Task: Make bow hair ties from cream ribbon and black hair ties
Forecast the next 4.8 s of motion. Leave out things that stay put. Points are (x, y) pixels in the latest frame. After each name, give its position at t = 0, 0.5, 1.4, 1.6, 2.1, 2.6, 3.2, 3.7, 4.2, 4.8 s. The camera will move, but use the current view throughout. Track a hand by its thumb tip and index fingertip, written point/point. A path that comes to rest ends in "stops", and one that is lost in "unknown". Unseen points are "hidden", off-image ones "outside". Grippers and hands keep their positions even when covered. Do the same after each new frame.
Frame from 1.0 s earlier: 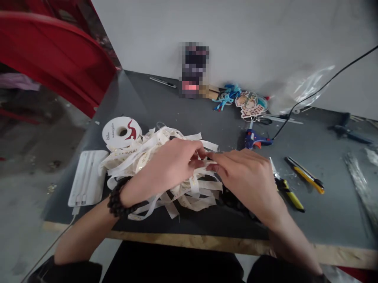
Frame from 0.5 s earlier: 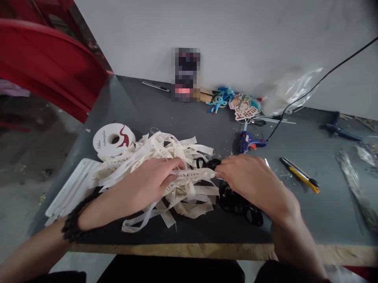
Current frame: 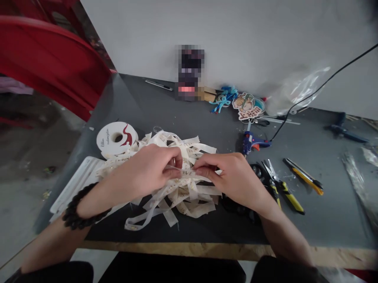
cream ribbon strip with gold lettering: (188, 173) (178, 161) (182, 159) (193, 162) (185, 151) (181, 143) (179, 158) (178, 160) (190, 169) (189, 167)
left hand: (177, 172)/(175, 170) (161, 158)/(152, 162) unknown
right hand: (198, 168)/(193, 171) (202, 158)/(200, 162) (202, 161)/(201, 162) (200, 163)/(197, 165) (204, 152)/(201, 151) (208, 148)/(202, 147) (201, 160)/(197, 156) (198, 157)/(198, 162) (195, 171)/(192, 172) (198, 168)/(194, 171)

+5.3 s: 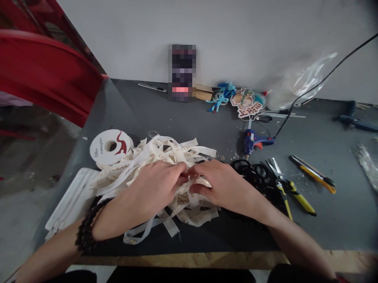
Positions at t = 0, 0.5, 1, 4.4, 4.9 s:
cream ribbon strip with gold lettering: (195, 180) (191, 182) (189, 182) (211, 178) (211, 178)
left hand: (179, 175)/(180, 179) (180, 178)/(180, 184) (180, 176)/(171, 187) unknown
right hand: (192, 183)/(193, 182) (193, 182)/(189, 185) (197, 175)/(191, 182) (238, 156)/(237, 152) (236, 158)/(236, 159)

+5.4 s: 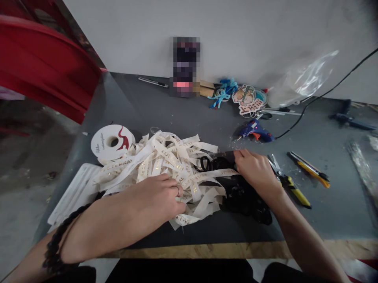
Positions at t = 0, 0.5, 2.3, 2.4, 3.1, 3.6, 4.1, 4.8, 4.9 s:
left hand: (170, 206)/(167, 219) (167, 206)/(166, 222) (165, 213)/(169, 219) (164, 214)/(169, 219) (165, 214)/(170, 220) (163, 218)/(167, 224) (164, 220)/(166, 222) (164, 221)/(165, 226) (164, 224)/(164, 227)
right hand: (241, 159)/(238, 161) (242, 151)/(240, 153) (240, 149)/(237, 151) (241, 150)/(237, 152) (237, 155)/(234, 153) (242, 156)/(236, 157) (235, 148)/(232, 150) (247, 153)/(242, 153) (247, 151)/(242, 152)

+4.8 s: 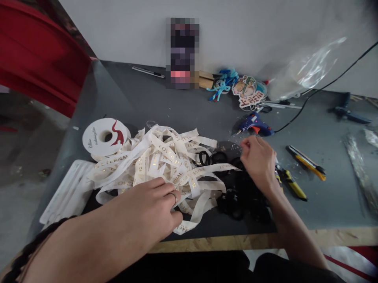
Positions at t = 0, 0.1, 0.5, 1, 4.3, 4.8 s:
white ribbon spool: (106, 137) (106, 137) (106, 137) (106, 137) (104, 134) (86, 120)
left hand: (163, 218)/(165, 222) (164, 220)/(164, 223) (160, 220)/(163, 220) (158, 221)/(162, 221) (171, 222)/(179, 226) unknown
right hand: (248, 148)/(243, 148) (248, 146)/(243, 147) (237, 147)/(233, 149) (240, 146)/(236, 145) (114, 135)/(117, 128) (96, 125)/(97, 118)

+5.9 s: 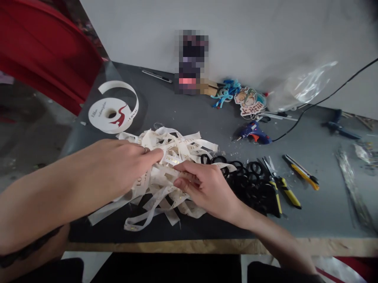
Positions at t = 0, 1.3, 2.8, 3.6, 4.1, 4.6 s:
cream ribbon strip with gold lettering: (180, 173) (171, 154) (185, 165) (200, 166) (196, 170) (180, 172)
left hand: (127, 166)/(148, 169) (124, 138)/(137, 149) (154, 158)/(149, 165) (157, 161)/(154, 172) (171, 171)/(167, 183) (167, 167)/(161, 176)
right hand: (173, 180)/(170, 173) (200, 159)/(199, 166) (213, 165)/(217, 172) (240, 164)/(245, 171) (204, 164)/(196, 153) (190, 169)/(190, 177)

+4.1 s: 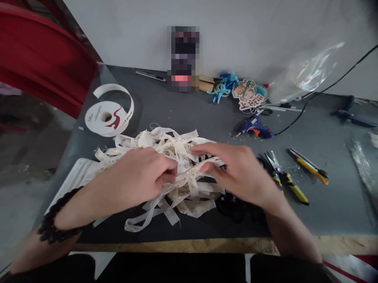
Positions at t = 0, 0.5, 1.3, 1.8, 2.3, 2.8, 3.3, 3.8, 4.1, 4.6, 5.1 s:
cream ribbon strip with gold lettering: (194, 169) (176, 171) (187, 170) (179, 174) (191, 168) (189, 166) (191, 182) (200, 168) (202, 167) (189, 163) (185, 155)
left hand: (165, 171)/(162, 184) (161, 167)/(155, 177) (149, 171)/(161, 175) (142, 171)/(141, 183) (164, 164)/(160, 173) (159, 166)/(158, 176) (168, 191)/(165, 214) (179, 151)/(177, 165) (179, 154)/(177, 162) (180, 156)/(177, 153) (181, 144)/(175, 143)
right hand: (198, 163)/(190, 152) (184, 168)/(185, 176) (210, 163)/(207, 169) (205, 167)/(204, 176) (219, 167)/(217, 175) (212, 160)/(215, 166) (207, 159)/(203, 165) (225, 179)/(224, 180) (228, 176)/(227, 176) (212, 172)/(212, 165) (197, 168)/(194, 165)

